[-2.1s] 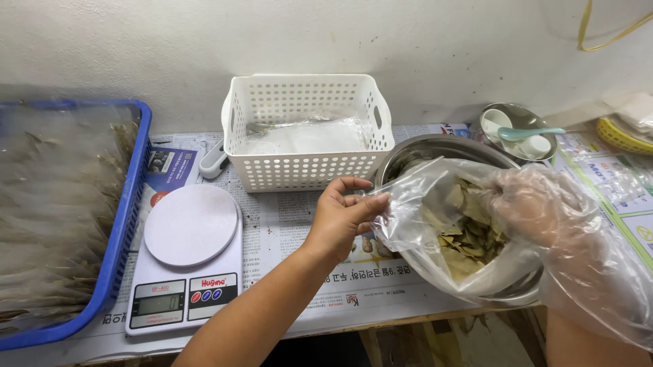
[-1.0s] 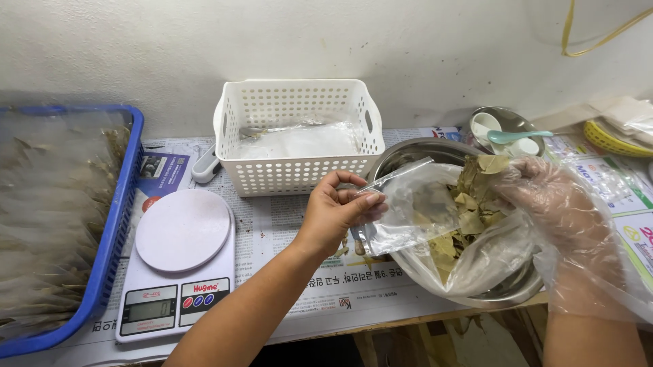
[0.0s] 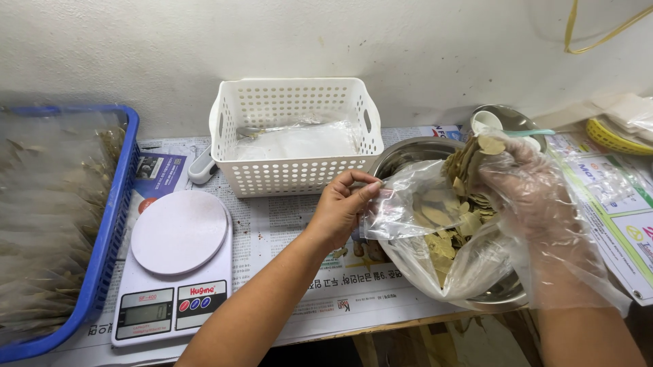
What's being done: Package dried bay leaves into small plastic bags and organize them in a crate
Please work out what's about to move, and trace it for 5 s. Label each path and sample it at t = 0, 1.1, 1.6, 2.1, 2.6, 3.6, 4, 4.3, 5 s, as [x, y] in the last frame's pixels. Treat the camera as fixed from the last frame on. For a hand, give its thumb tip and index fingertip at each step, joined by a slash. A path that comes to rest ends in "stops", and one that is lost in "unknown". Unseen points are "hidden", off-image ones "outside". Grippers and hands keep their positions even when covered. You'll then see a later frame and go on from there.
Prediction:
small clear plastic bag: [408, 202] [412, 206] [409, 228] [394, 210] [387, 217] [377, 207] [372, 205] [379, 208] [386, 219]
handful of dried bay leaves: [471, 163] [422, 196] [410, 222] [393, 212] hidden hidden hidden hidden hidden
left hand: [376, 187]/[374, 184] [393, 214]/[380, 191] [407, 235]/[403, 197] [386, 214]/[380, 199] [381, 211]/[373, 194] [377, 209]/[364, 192] [372, 207]/[364, 193] [374, 208]/[368, 198] [382, 214]/[376, 204]
right hand: [484, 171]/[481, 139] [443, 183]/[442, 186] [427, 189]/[425, 175] [466, 195]/[431, 194] [415, 188]/[386, 213] [436, 192]/[434, 174] [427, 224]/[440, 221] [436, 215]/[444, 198] [483, 211]/[476, 179]

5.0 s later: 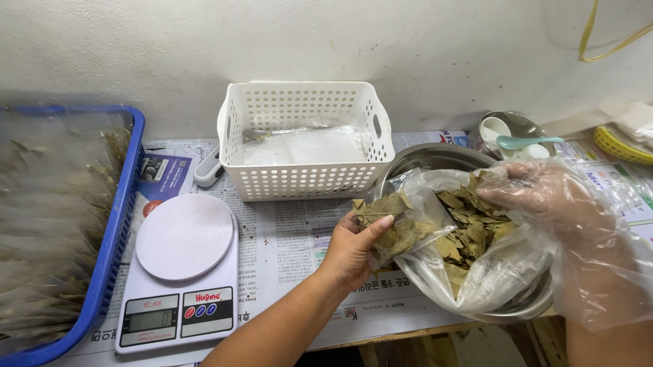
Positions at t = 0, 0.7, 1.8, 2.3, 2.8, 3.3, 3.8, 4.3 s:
small clear plastic bag: [393, 224] [384, 218] [309, 219] [159, 218] [153, 232] [153, 232] [153, 232] [159, 232]
handful of dried bay leaves: [482, 189] [402, 206] hidden hidden hidden hidden hidden hidden
left hand: [389, 219]/[382, 208] [373, 210]/[385, 202] [314, 234]/[306, 223] [63, 327]/[2, 314] outside [12, 318]/outside [175, 283]/[140, 232] [190, 273]/[141, 236]
right hand: [490, 217]/[484, 185] [455, 185]/[430, 188] [337, 203]/[343, 161] [198, 183]/[207, 167] [209, 194]/[222, 166] [257, 207]/[269, 229] [197, 220]/[225, 197] [188, 210]/[208, 211]

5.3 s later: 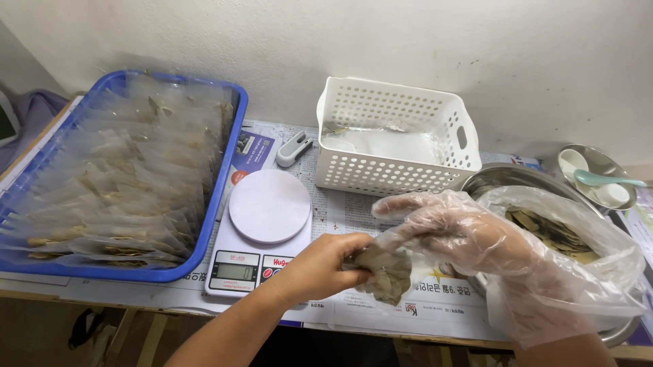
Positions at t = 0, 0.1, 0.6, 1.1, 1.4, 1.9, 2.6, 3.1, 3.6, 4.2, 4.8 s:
small clear plastic bag: [388, 269] [384, 269] [400, 250] [369, 229] [328, 209] [265, 188] [244, 188] [244, 188] [244, 188] [246, 190] [308, 228]
a few dried bay leaves: hidden hidden [402, 230] [559, 221] hidden hidden hidden hidden hidden hidden hidden
left hand: [366, 279]/[373, 262] [364, 278]/[364, 267] [384, 270]/[395, 245] [359, 252]/[361, 226] [324, 227]/[324, 208] [260, 228]/[220, 180] [177, 224]/[169, 194] [187, 225]/[189, 196] [217, 227]/[212, 193] [268, 233]/[259, 198] [323, 249]/[316, 223]
right hand: [414, 243]/[390, 245] [405, 255]/[385, 247] [422, 220]/[418, 221] [582, 208]/[584, 219] [517, 208]/[533, 202] [289, 185]/[294, 181] [333, 185]/[349, 197] [323, 188]/[340, 211] [307, 187]/[320, 188] [277, 176]/[285, 177] [361, 197]/[348, 190]

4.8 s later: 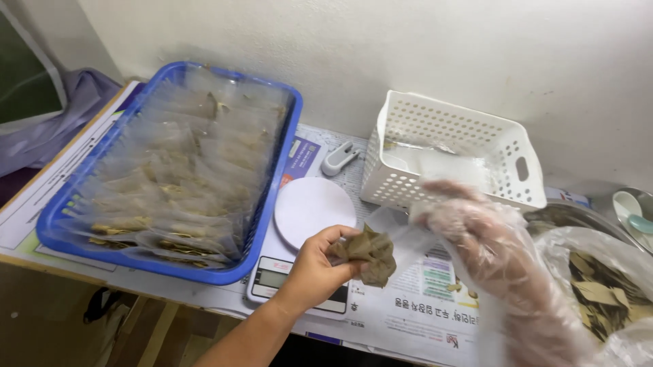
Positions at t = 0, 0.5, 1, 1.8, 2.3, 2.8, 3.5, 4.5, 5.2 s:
small clear plastic bag: [375, 250] [439, 281] [471, 270] [558, 254] [534, 248] [388, 221] [315, 211] [319, 210] [337, 230]
left hand: [368, 267]/[361, 238] [410, 289]/[411, 278] [462, 276]/[460, 264] [531, 265]/[529, 247] [504, 256]/[504, 240] [373, 232]/[365, 212] [236, 251]/[218, 226] [322, 258]/[315, 211] [319, 231]/[261, 180]
right hand: [439, 227]/[417, 215] [449, 279]/[445, 264] [518, 272]/[493, 272] [646, 271]/[645, 277] [635, 277]/[601, 225] [411, 221]/[438, 194] [341, 199]/[366, 194] [323, 192]/[346, 167] [348, 214]/[354, 167]

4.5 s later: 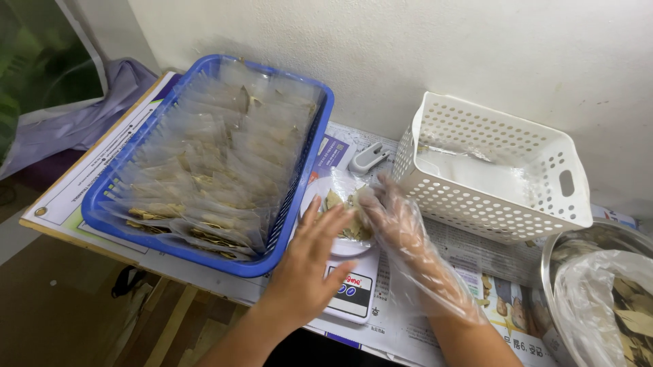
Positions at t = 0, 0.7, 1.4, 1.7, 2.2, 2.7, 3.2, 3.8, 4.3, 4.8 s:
small clear plastic bag: [349, 212] [371, 237] [328, 57] [323, 69] [290, 102] hidden hidden hidden hidden hidden
left hand: [351, 262]/[347, 214] [353, 235]/[299, 180] [321, 107]/[315, 95] [312, 129]/[307, 122] [300, 153]/[298, 133] [301, 113]/[293, 82] [370, 104]/[369, 67] [463, 188]/[460, 164] [482, 170]/[481, 154] [517, 132]/[513, 129]
right hand: [357, 195]/[379, 171] [385, 221]/[395, 173] [359, 28]/[348, 42] [354, 46]/[344, 48] [301, 98]/[295, 107] [328, 80]/[330, 65] [564, 149]/[552, 152] [629, 270]/[614, 273] [608, 259]/[610, 263] [591, 244]/[613, 247]

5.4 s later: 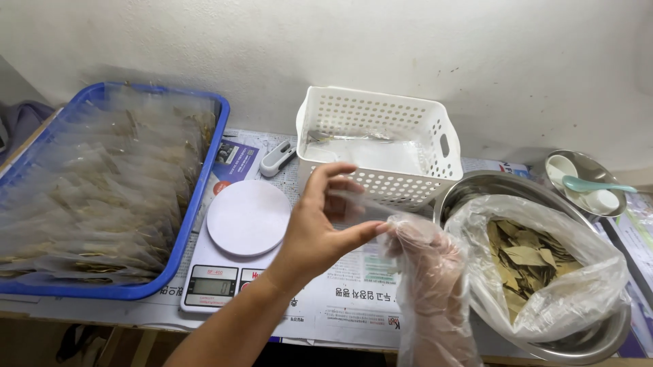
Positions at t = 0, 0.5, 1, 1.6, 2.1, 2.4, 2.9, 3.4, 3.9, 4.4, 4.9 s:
small clear plastic bag: [369, 212] [383, 254] [396, 251] [530, 238] [486, 249] [476, 248] [478, 248] [438, 234] [471, 236] [478, 243] [486, 240]
handful of dried bay leaves: hidden hidden hidden hidden hidden hidden hidden [512, 264] [588, 209] [532, 222] [501, 240]
left hand: [386, 233]/[357, 172] [367, 262]/[364, 255] [379, 251]/[366, 224] [521, 227]/[493, 201] [465, 235]/[447, 212] [459, 233]/[443, 214] [459, 237]/[441, 214] [428, 226]/[406, 205] [451, 228]/[427, 208] [464, 238]/[441, 213] [445, 225]/[450, 214]
right hand: [384, 226]/[387, 203] [404, 258]/[406, 250] [440, 256]/[440, 249] [513, 300]/[505, 289] [476, 280]/[475, 264] [516, 264]/[506, 252] [511, 297]/[529, 242] [501, 277]/[500, 253] [591, 202]/[600, 202] [542, 221]/[547, 218] [536, 227]/[540, 225]

